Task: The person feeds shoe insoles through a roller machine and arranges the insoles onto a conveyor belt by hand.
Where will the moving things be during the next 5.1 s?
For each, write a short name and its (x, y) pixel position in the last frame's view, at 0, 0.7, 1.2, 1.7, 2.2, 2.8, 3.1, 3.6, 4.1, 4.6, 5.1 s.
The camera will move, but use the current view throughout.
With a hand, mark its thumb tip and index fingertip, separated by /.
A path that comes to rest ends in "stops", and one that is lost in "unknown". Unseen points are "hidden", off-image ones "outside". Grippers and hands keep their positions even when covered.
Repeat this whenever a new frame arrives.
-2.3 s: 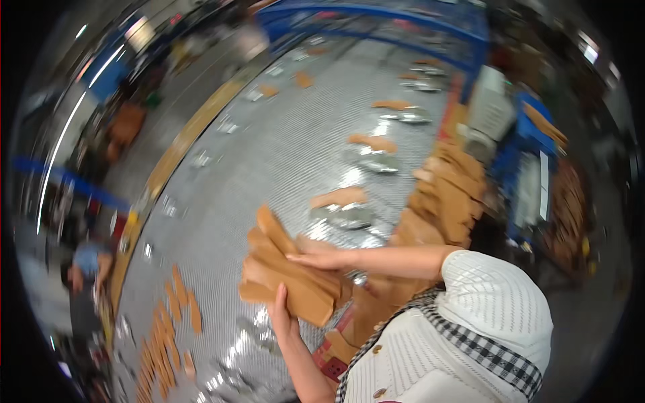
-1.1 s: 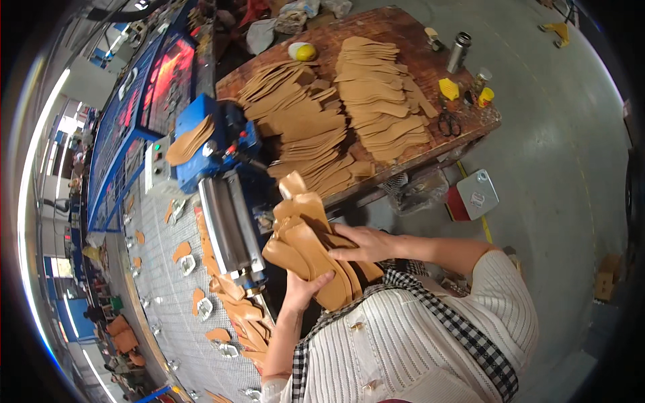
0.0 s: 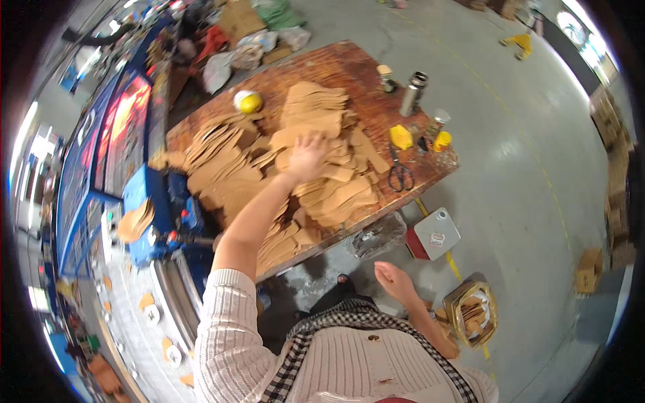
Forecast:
stack of tan insoles: hidden (260, 218) (257, 195) (242, 190) (225, 271) (216, 264) (214, 265) (197, 254) (229, 247) (205, 268) (219, 248)
tan insole: hidden hidden hidden hidden hidden (156, 329) (162, 321) (146, 341) (129, 322) (91, 371) (91, 371)
tan insole: hidden hidden hidden hidden hidden hidden hidden hidden (219, 272) (206, 283) (163, 321)
left hand: (327, 167)/(333, 148) (291, 355)/(285, 350) (294, 366)/(288, 364) (267, 365)/(260, 359) (227, 360)/(222, 351) (210, 349)/(207, 340) (195, 331)/(192, 321) (191, 312)/(172, 295) (144, 328)/(144, 325) (186, 307)/(172, 298) (155, 338)/(155, 336)
right hand: (377, 273)/(378, 265) (266, 226)/(258, 203) (271, 210)/(266, 193) (259, 203)/(255, 179) (231, 287)/(235, 274) (223, 283)/(225, 262) (224, 280)/(223, 259) (206, 266)/(207, 266) (234, 264)/(241, 260) (214, 284)/(218, 280) (232, 268)/(238, 262)

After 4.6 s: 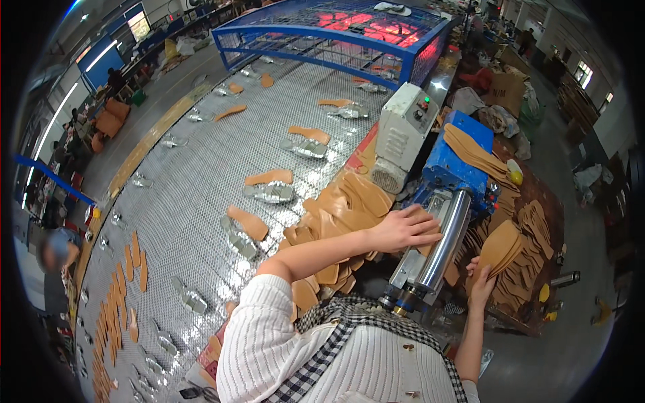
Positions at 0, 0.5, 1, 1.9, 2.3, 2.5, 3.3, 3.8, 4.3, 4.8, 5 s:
stack of tan insoles: (498, 252) (502, 248) (494, 248) (494, 244) (494, 241) (490, 240) (475, 239) hidden hidden hidden hidden
tan insole: (428, 237) (268, 174) (227, 119) stops
tan insole: hidden (481, 242) (438, 238) (196, 159) stops
tan insole: hidden hidden hidden (465, 261) (414, 241) (385, 249) (161, 191) stops
tan insole: hidden hidden hidden hidden hidden hidden (424, 238) (378, 220) (353, 221) (191, 246) (122, 224)
tan insole: hidden hidden hidden hidden hidden hidden hidden (502, 253) (496, 240) (502, 233) (501, 240)
left hand: (410, 235)/(435, 225) (271, 184)/(272, 183) (406, 230)/(421, 212) (310, 195)/(311, 197) (397, 243)/(416, 222) (365, 264)/(371, 237) (398, 230)/(412, 209) (355, 256)/(359, 225) (340, 268)/(334, 235) (201, 253)/(202, 248) (146, 224)/(151, 222)
right hand: (489, 265)/(478, 260) (496, 267)/(488, 264) (486, 259)/(478, 257) (485, 259)/(481, 254) (489, 252)/(474, 251) (495, 253)/(477, 243) (469, 251)/(466, 247) (500, 257)/(484, 257) (495, 246)/(479, 245) (500, 237)/(488, 236) (498, 245)/(488, 244)

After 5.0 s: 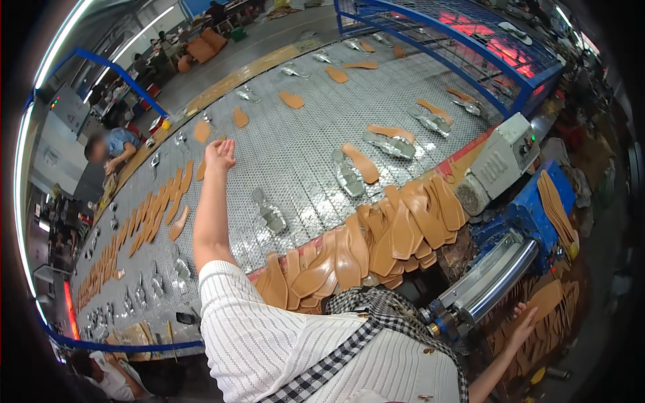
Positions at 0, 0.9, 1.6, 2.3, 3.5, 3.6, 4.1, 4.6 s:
tan insole: (202, 131) hidden (246, 119) stops
tan insole: (539, 304) (462, 251) (365, 224) (379, 226) hidden hidden hidden hidden
stack of tan insoles: hidden (544, 305) (528, 291) (548, 283) hidden hidden hidden hidden
left hand: (226, 140)/(231, 139) (441, 248)/(465, 234) (356, 238)/(358, 219) (374, 238)/(376, 225) (311, 177)/(320, 180) (318, 176)/(327, 179) (317, 166)/(325, 170) (303, 186)/(311, 185)
right hand: (535, 308)/(527, 302) (523, 324)/(536, 318) (531, 296)/(531, 300) (516, 302)/(527, 292) (508, 347)/(523, 345) (505, 349)/(517, 350) (533, 349)/(545, 351) (541, 330)/(551, 322)

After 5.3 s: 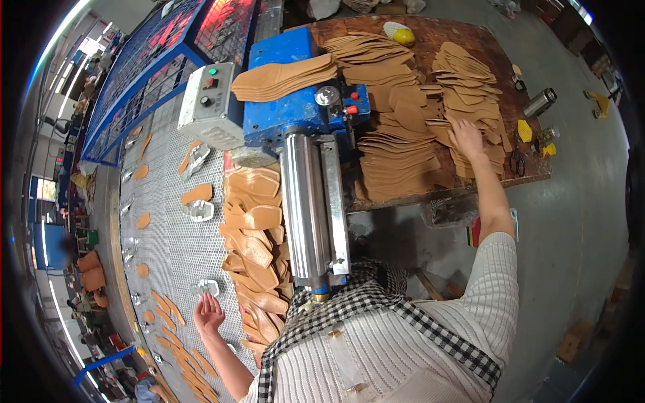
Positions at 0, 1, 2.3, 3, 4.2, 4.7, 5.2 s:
small stack of glossy tan insoles: (459, 131) (439, 126) (385, 153) (395, 133) (416, 113) (403, 126) (411, 119)
tan insole: hidden hidden (341, 207) (264, 247) (185, 242) stops
tan insole: hidden hidden hidden hidden (197, 283) (193, 308) (193, 308)
tan insole: hidden hidden hidden hidden (376, 157) (271, 230) (218, 221)
left hand: (202, 303)/(203, 296) (228, 269)/(231, 265) (232, 269)/(233, 264) (290, 256)/(274, 233) (215, 283)/(213, 279) (288, 224)/(276, 199) (272, 210)/(254, 190)
right hand: (450, 132)/(449, 117) (419, 151)/(407, 149) (380, 176)/(379, 159) (381, 165)/(365, 165) (418, 147)/(409, 141) (385, 162)/(370, 156) (389, 149)/(370, 147)

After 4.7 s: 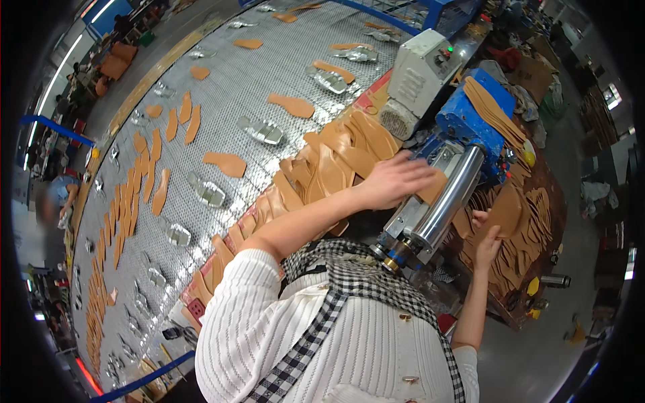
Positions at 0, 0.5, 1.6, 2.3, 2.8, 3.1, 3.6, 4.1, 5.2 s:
small stack of glossy tan insoles: (503, 215) (514, 215) (520, 228) (504, 242) hidden hidden hidden hidden hidden
tan insole: (433, 187) (403, 133) (178, 205) (189, 237) stops
tan insole: hidden hidden (488, 218) (418, 190) (230, 193) (173, 238) (156, 279) stops
tan insole: hidden hidden hidden hidden (501, 223) (477, 218) (427, 190) (283, 184) hidden
left hand: (405, 189)/(430, 167) (424, 172)/(417, 142) (189, 217)/(197, 217) (390, 199)/(408, 182) (234, 209)/(227, 195) (182, 248)/(186, 246) (407, 189)/(429, 177) (283, 210)/(275, 192) (133, 244)/(122, 245)
right hand: (496, 225)/(486, 211) (510, 222)/(493, 206) (511, 244)/(506, 231) (496, 238)/(487, 226) (490, 223)/(481, 218) (480, 232)/(483, 224) (461, 226)/(470, 202) (506, 202)/(509, 181) (187, 178)/(200, 157)

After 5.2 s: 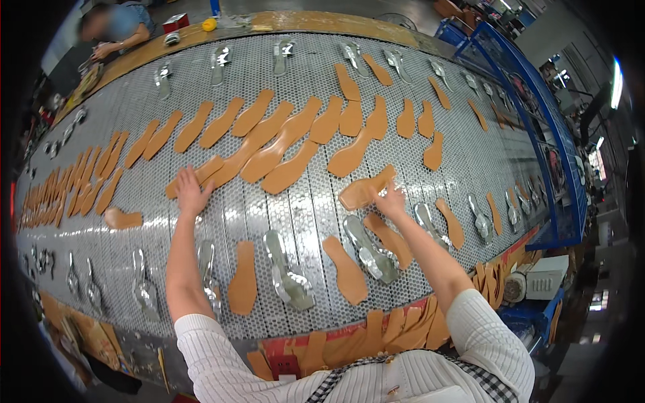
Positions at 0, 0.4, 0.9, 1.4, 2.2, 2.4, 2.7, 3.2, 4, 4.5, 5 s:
bunch of glossy tan insoles: (367, 188) (372, 190) (347, 153) (326, 167) (292, 180) (321, 169) (412, 140) (441, 151) (364, 128) (307, 147) (314, 168)
bunch of glossy tan insoles: (195, 177) (197, 185) (233, 170) (247, 156) (269, 180) (258, 197) (259, 197) (260, 179) (213, 128) (225, 149) (234, 173)
left hand: (210, 183)/(189, 166) (215, 180)/(198, 172) (244, 159)/(230, 162) (260, 153)/(243, 140) (281, 179)/(266, 162) (268, 186)/(256, 176) (266, 190)/(254, 184) (263, 171)/(254, 164) (202, 112)/(179, 112) (265, 151)/(246, 136) (271, 176)/(254, 161)
right hand: (368, 191)/(390, 179) (373, 185)/(391, 167) (351, 152)/(365, 149) (331, 162)/(340, 158) (302, 179)/(310, 172) (327, 175)/(328, 170) (422, 140)/(417, 142) (448, 151)/(449, 154) (360, 133)/(372, 119) (298, 160)/(309, 137) (305, 134)/(321, 113)

